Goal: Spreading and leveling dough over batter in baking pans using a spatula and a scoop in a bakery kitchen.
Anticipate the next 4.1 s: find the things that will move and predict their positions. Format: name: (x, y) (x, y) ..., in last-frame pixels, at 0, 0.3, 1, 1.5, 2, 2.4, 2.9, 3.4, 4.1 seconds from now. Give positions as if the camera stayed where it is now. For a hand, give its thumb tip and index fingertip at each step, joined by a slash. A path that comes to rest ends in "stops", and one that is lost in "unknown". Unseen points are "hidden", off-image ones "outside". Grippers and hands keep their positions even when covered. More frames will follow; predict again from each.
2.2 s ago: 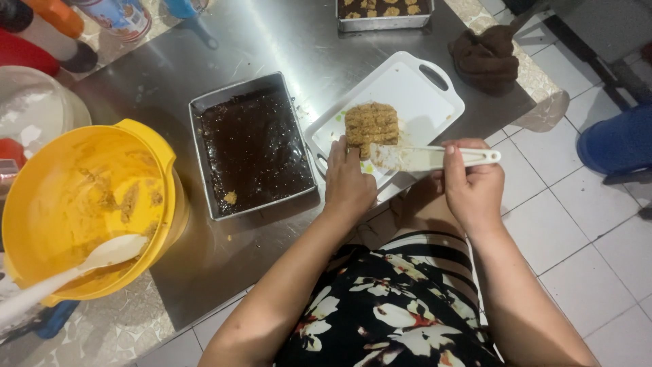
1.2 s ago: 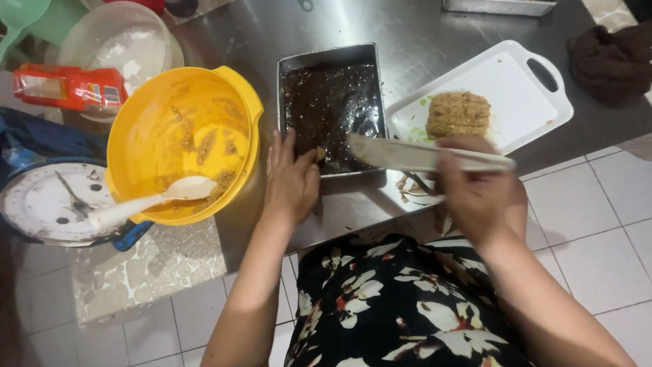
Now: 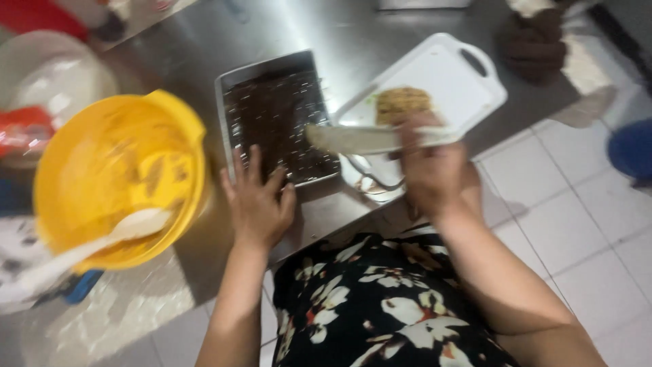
white plastic spatula: (375, 139) (485, 145) (484, 136) (484, 156) (435, 147) (342, 161) (434, 128) (512, 139) (492, 151)
small piece of tan dough: hidden hidden hidden (396, 137) (301, 161) (300, 166) (303, 166) stops
left hand: (293, 190)/(286, 172) (369, 179)/(362, 151) (408, 154)/(400, 133) (407, 144)/(398, 134) (293, 159)/(307, 163) (297, 170)/(302, 170) (304, 175)/(299, 164) (412, 161)/(409, 143) (424, 145)/(408, 134)
right hand: (411, 125)/(399, 124) (517, 127)/(498, 131) (513, 119)/(494, 126) (521, 142)/(505, 146) (468, 128)/(459, 132) (350, 146)/(346, 147) (471, 106)/(453, 113) (552, 120)/(532, 127) (539, 135)/(518, 140)

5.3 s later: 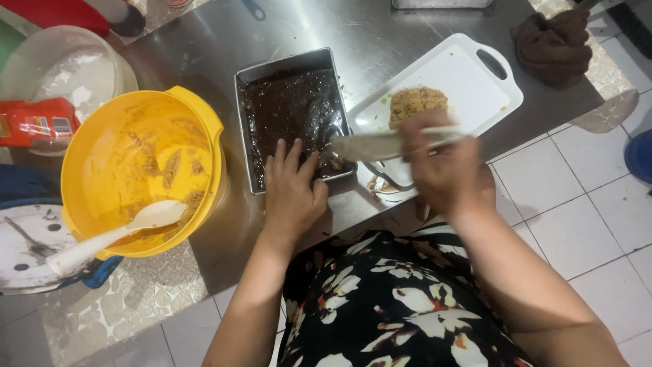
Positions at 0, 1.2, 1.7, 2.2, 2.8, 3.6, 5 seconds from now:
white plastic spatula: (389, 144) (454, 126) (461, 133) (408, 137) (303, 151) (489, 108) (457, 127)
metal baking pan of chocolate batter: (294, 120) (294, 120) (294, 120) (294, 120) (294, 120) (309, 163) (307, 160)
small piece of tan dough: hidden hidden (393, 132) (278, 145) (267, 159) (283, 196) (283, 196)
left hand: (320, 187)/(319, 160) (388, 147)/(386, 136) (395, 141)/(391, 131) (269, 146)/(279, 142) (262, 178)/(260, 153) (279, 222)/(264, 192) (391, 132)/(390, 121)
right hand: (407, 125)/(397, 130) (469, 103)/(463, 115) (488, 115)/(480, 120) (439, 114)/(430, 124) (310, 140)/(309, 140) (519, 79)/(502, 89) (488, 104)/(472, 119)

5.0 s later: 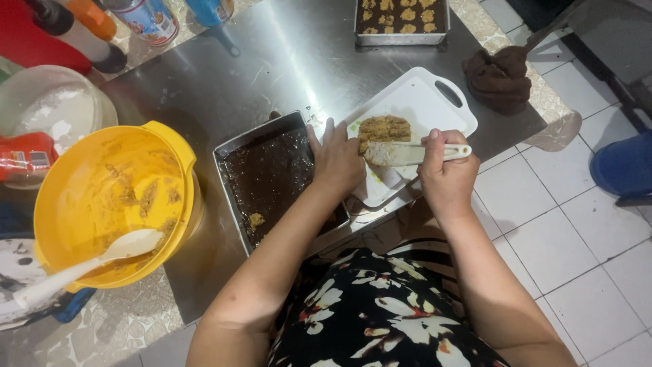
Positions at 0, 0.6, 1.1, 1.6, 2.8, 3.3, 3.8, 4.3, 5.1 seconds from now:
white plastic spatula: (413, 153) (408, 162) (289, 205) (279, 205) (412, 143) (401, 145) (409, 162) (331, 180) (286, 191)
small piece of tan dough: (363, 148) (297, 171) (245, 211) (252, 210) stops
small piece of tan dough: hidden hidden hidden hidden hidden hidden (347, 138) (239, 183) (243, 188)
left hand: (358, 157)/(357, 147) (290, 168)/(299, 167) (246, 235)/(239, 207) (247, 236)/(242, 208) (338, 170)/(337, 146) (359, 155)/(359, 139) (350, 146)/(342, 144) (248, 210)/(240, 188) (251, 213)/(245, 183)
right hand: (437, 133)/(425, 145) (450, 138)/(435, 148) (297, 196)/(296, 198) (283, 196)/(284, 196) (429, 117)/(423, 134) (417, 122)/(406, 140) (436, 148)/(421, 155) (342, 171)/(341, 170) (291, 181)/(291, 180)

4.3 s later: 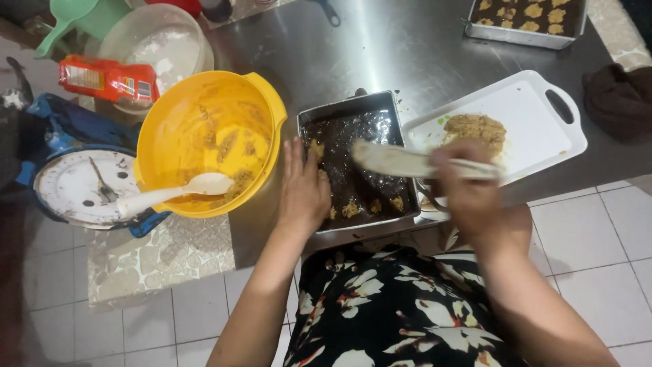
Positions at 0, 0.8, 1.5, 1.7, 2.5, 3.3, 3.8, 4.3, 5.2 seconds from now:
white plastic spatula: (420, 164) (369, 165) (509, 138) (511, 139) (504, 152) (356, 150) (394, 138) (543, 117) (488, 138)
small piece of tan dough: hidden hidden hidden hidden (368, 136) (316, 145) stops
left hand: (322, 176)/(317, 153) (321, 180)/(321, 150) (436, 136)/(441, 115) (440, 137)/(442, 124) (369, 134)/(367, 135) (317, 174)/(311, 148) (322, 184)/(318, 163) (364, 171)/(358, 148) (449, 137)/(445, 124)
right hand: (436, 158)/(433, 156) (378, 156)/(376, 155) (533, 117)/(519, 134) (544, 117)/(521, 130) (564, 136)/(540, 147) (362, 145)/(360, 148) (414, 130)/(414, 130) (578, 91)/(557, 104) (498, 125)/(490, 133)

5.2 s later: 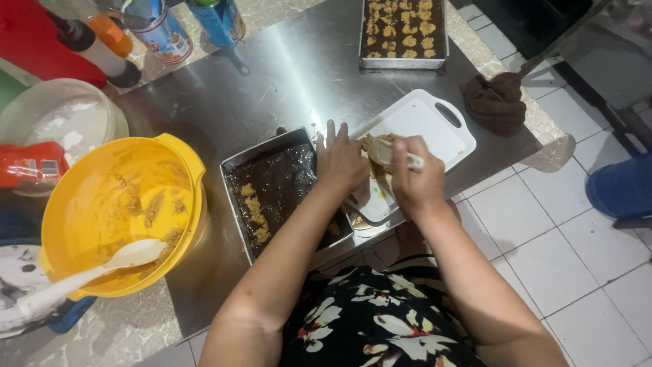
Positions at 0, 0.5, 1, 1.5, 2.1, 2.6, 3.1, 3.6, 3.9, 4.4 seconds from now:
white plastic spatula: (391, 156) (399, 156) (287, 174) (310, 152) (442, 172) (437, 171) (443, 183) (437, 185) (358, 211) (354, 202)
small piece of tan dough: hidden (295, 163) (245, 177) (247, 171) stops
small piece of tan dough: hidden hidden hidden hidden hidden hidden (383, 171) (280, 200) (283, 221) (285, 222)
left hand: (364, 160)/(360, 147) (293, 162)/(299, 165) (248, 201)/(235, 180) (262, 227)/(232, 199) (360, 197)/(355, 169) (376, 185)/(373, 164) (386, 173)/(376, 165) (275, 203)/(281, 202) (281, 231)/(280, 225) (277, 237)/(278, 218)
right hand: (395, 144)/(393, 150) (437, 142)/(426, 148) (293, 162)/(294, 168) (336, 136)/(333, 144) (463, 155)/(449, 158) (457, 156)/(444, 160) (472, 169)/(460, 172) (489, 173)/(474, 177) (377, 191)/(373, 197) (383, 183)/(372, 187)

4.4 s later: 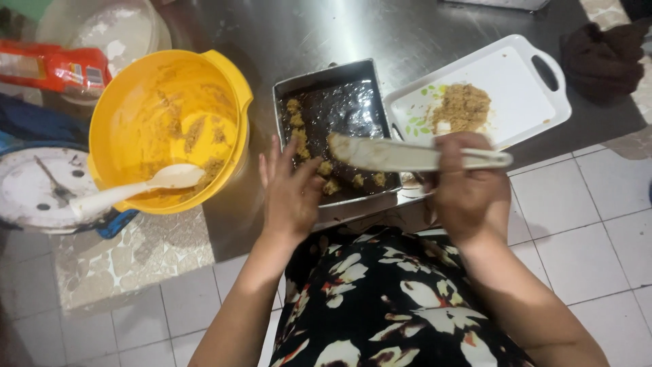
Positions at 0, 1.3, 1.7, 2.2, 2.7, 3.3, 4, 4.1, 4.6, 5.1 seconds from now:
white plastic spatula: (416, 156) (537, 138) (542, 157) (474, 163) (418, 170) (590, 146) (554, 149) (547, 151) (546, 172) (454, 173)
small piece of tan dough: hidden hidden (446, 116) (352, 157) (353, 164) (353, 164) (352, 165) (352, 165) hidden hidden
small piece of tan dough: hidden hidden hidden hidden hidden hidden hidden (464, 128) (435, 125) (376, 162)
left hand: (324, 180)/(322, 162) (451, 149)/(449, 122) (457, 132)/(441, 121) (351, 156)/(354, 153) (345, 194)/(352, 165) (371, 176)/(381, 150) (458, 152)/(459, 128) (458, 150)/(458, 127) (435, 125)/(423, 134) (364, 181)/(374, 163)
right hand: (457, 138)/(441, 142) (578, 124)/(557, 130) (593, 152)/(576, 154) (515, 144)/(506, 152) (438, 155)/(430, 157) outside/(619, 138) (605, 142)/(579, 145) (597, 144)/(571, 147) (608, 170)/(590, 170) (485, 159)/(472, 162)

